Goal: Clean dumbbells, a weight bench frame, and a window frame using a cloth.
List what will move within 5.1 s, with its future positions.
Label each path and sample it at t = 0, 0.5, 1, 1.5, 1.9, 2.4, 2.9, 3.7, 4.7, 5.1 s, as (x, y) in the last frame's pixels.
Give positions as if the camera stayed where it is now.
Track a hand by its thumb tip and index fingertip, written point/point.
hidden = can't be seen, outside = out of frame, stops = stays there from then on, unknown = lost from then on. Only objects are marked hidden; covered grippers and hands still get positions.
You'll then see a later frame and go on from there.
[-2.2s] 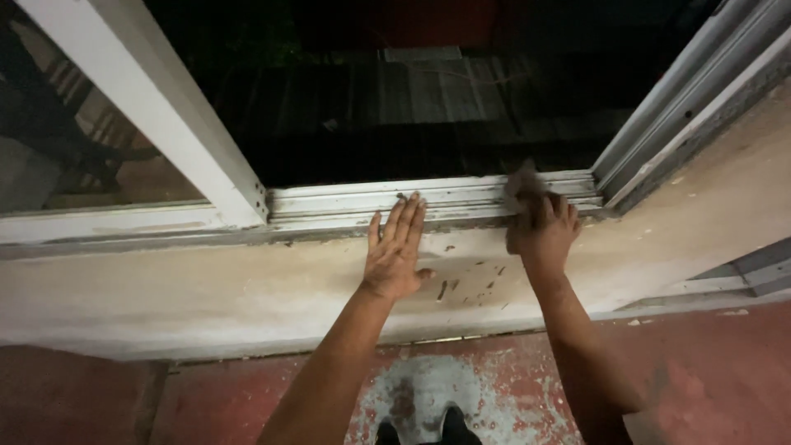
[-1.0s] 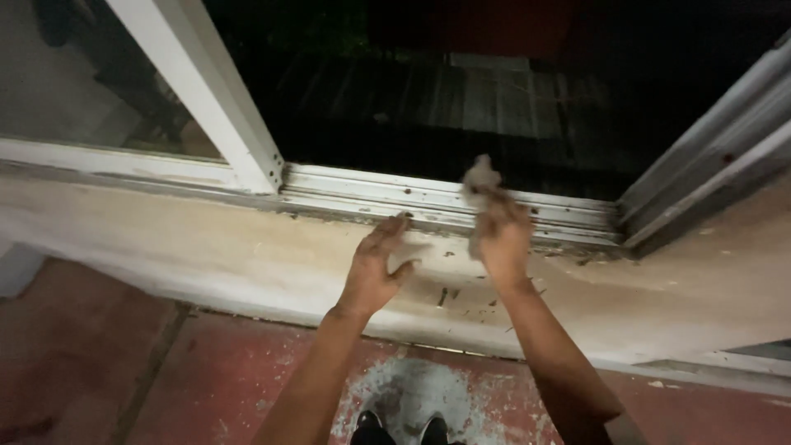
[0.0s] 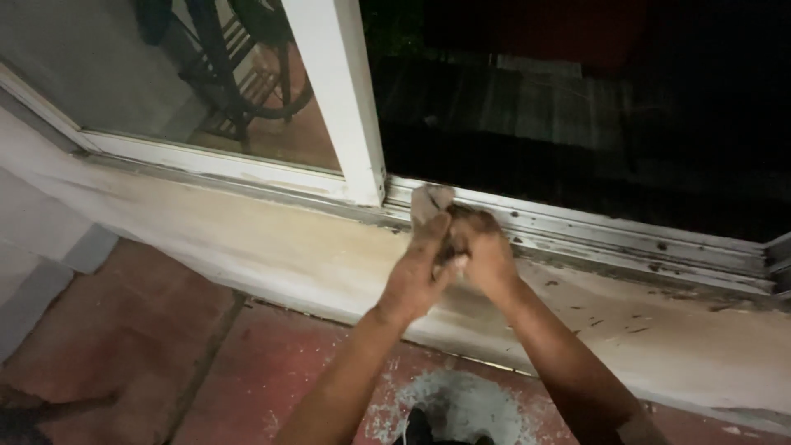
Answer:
gray-brown cleaning cloth: (433, 210) (387, 176) (378, 142) (365, 93) outside outside outside (364, 71) outside outside
left hand: (461, 260)/(440, 214) (411, 231)/(393, 191) (358, 143)/(326, 91) (354, 74)/outside (336, 69)/outside (346, 66)/outside (327, 57)/outside outside (373, 21)/outside (369, 30)/outside
right hand: (451, 234)/(450, 217) (400, 209)/(391, 195) (374, 169)/(378, 135) (364, 125)/(364, 92) (325, 79)/(350, 6) (342, 55)/outside (330, 2)/outside (356, 84)/(362, 35) outside outside

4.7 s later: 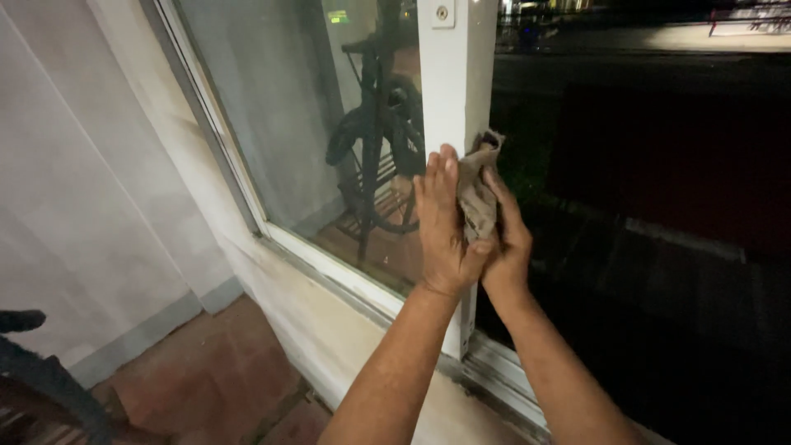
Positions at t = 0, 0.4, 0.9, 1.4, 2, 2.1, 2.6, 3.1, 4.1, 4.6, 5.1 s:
gray-brown cleaning cloth: (477, 188) (476, 143) (434, 50) (441, 106) (455, 66) outside (465, 84) (457, 164) hidden hidden outside
left hand: (490, 238)/(445, 159) (485, 244)/(443, 162) (464, 238)/(436, 167) (509, 191)/(464, 124) (491, 113)/(445, 55) (493, 22)/outside (488, 142)/(483, 96) (475, 217)/(470, 174) outside outside outside
right hand: (478, 201)/(490, 164) (480, 168)/(493, 125) (451, 110)/(431, 59) (456, 175)/(486, 107) (476, 191)/(495, 144) (517, 129)/(527, 78) (507, 199)/(515, 153) (473, 225)/(495, 177) (447, 21)/outside outside (414, 34)/outside

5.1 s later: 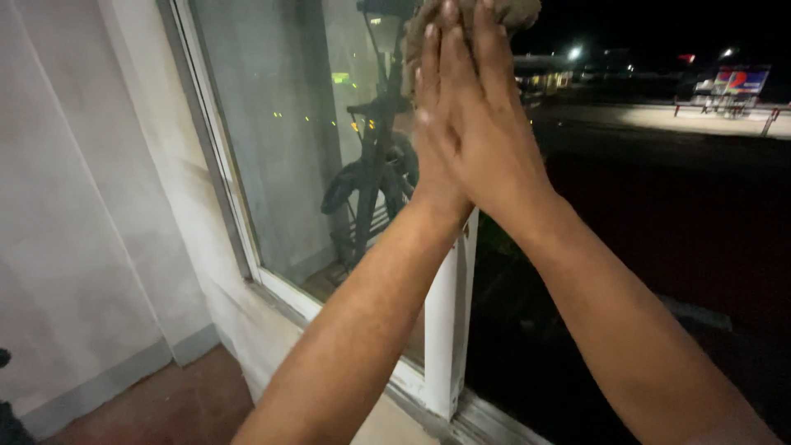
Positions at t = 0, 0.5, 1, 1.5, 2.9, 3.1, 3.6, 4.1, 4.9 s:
gray-brown cleaning cloth: (467, 22) (475, 52) (469, 66) (467, 84) (467, 136) (469, 206) (462, 234) (467, 252) (456, 295)
left hand: (498, 84)/(485, 17) (498, 115)/(486, 49) (502, 128)/(483, 61) (502, 152)/(485, 88) (504, 177)/(512, 174) (501, 225)/(499, 176) (488, 290)/(497, 243) (487, 262)/(485, 221) (468, 289)/(452, 270)
right hand: (427, 122)/(452, 37) (444, 142)/(469, 68) (442, 155)/(466, 81) (442, 171)/(477, 95) (507, 165)/(516, 132) (497, 245)/(507, 213) (489, 294)/(508, 252) (446, 324)/(470, 279) (423, 365)/(431, 323)

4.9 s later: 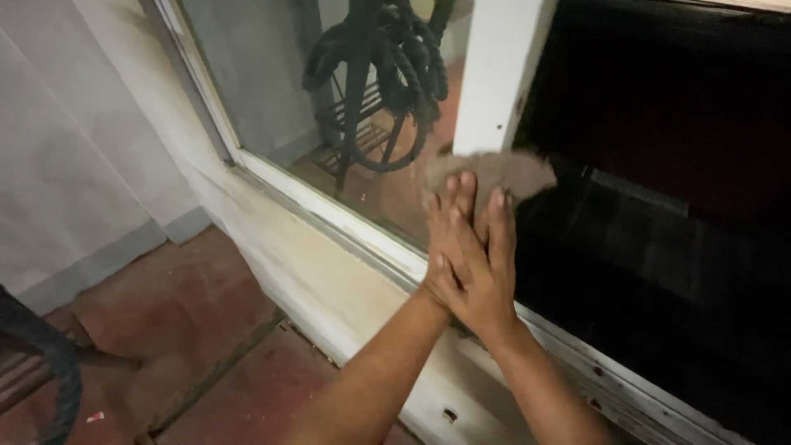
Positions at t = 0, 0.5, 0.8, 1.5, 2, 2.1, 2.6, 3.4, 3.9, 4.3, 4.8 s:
gray-brown cleaning cloth: (484, 179) (480, 208) (513, 128) (471, 175) (430, 133) (434, 105) (432, 84) (472, 142) (481, 220) (515, 317) (502, 315)
left hand: (493, 172)/(481, 148) (518, 174)/(494, 140) (529, 173)/(497, 133) (463, 206)/(446, 158) (430, 174)/(438, 130) (428, 124)/(442, 83) (452, 118)/(440, 70) (475, 178)/(460, 142) (504, 266)/(479, 233) (536, 356)/(536, 323) (474, 339)/(491, 313)
right hand: (443, 255)/(461, 211) (446, 275)/(472, 228) (452, 235)/(483, 181) (425, 253)/(430, 205) (398, 235)/(401, 177) (387, 210)/(397, 138) (389, 208)/(405, 133) (418, 256)/(438, 205) (436, 307)/(451, 264) (491, 368)/(497, 330) (475, 362)/(481, 328)

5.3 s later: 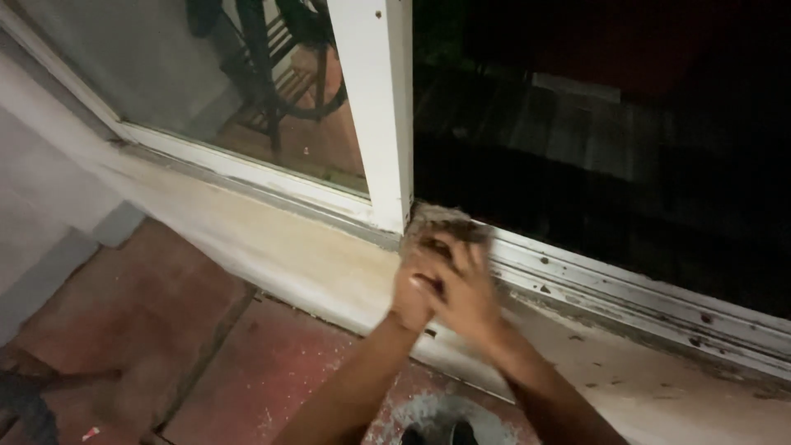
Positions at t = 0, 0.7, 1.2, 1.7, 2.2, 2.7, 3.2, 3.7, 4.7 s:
gray-brown cleaning cloth: (445, 230) (478, 197) (517, 238) (535, 245) (596, 273) (631, 275) (589, 261) (576, 266) (556, 260)
left hand: (461, 272)/(467, 244) (476, 229)/(477, 200) (529, 300)/(529, 245) (466, 224)/(476, 200) (531, 245)/(524, 219) (528, 257)/(523, 219) (514, 311)/(535, 226) (515, 305)/(533, 214) (508, 305)/(528, 217)
right hand: (419, 281)/(421, 246) (484, 226)/(494, 199) (526, 239)/(581, 216) (468, 260)/(490, 219) (566, 270)/(563, 252) (612, 269)/(619, 252) (554, 258)/(559, 251) (554, 273)/(562, 270) (533, 267)/(533, 249)

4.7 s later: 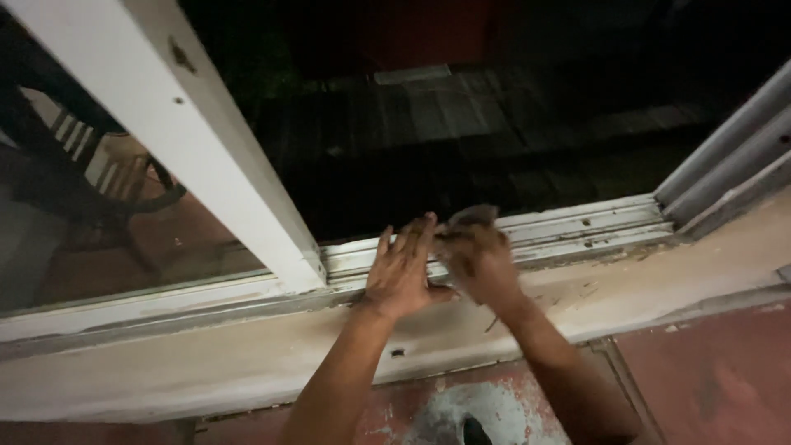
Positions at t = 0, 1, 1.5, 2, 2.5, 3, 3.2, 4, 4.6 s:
gray-brown cleaning cloth: (467, 241) (525, 219) (529, 244) (535, 261) (512, 267) (525, 241) (512, 232) (436, 231) (444, 249)
left hand: (451, 300)/(427, 216) (546, 273)/(515, 205) (532, 257)/(511, 208) (523, 252)/(515, 221) (473, 266)/(471, 245) (450, 257)/(451, 242) (458, 258)/(454, 238) (405, 246)/(387, 217) (445, 260)/(431, 217)
right hand: (453, 257)/(445, 241) (506, 260)/(502, 240) (505, 273)/(506, 249) (508, 282)/(514, 272) (503, 277)/(499, 267) (518, 247)/(505, 230) (501, 243)/(495, 227) (434, 228)/(433, 216) (426, 247)/(424, 225)

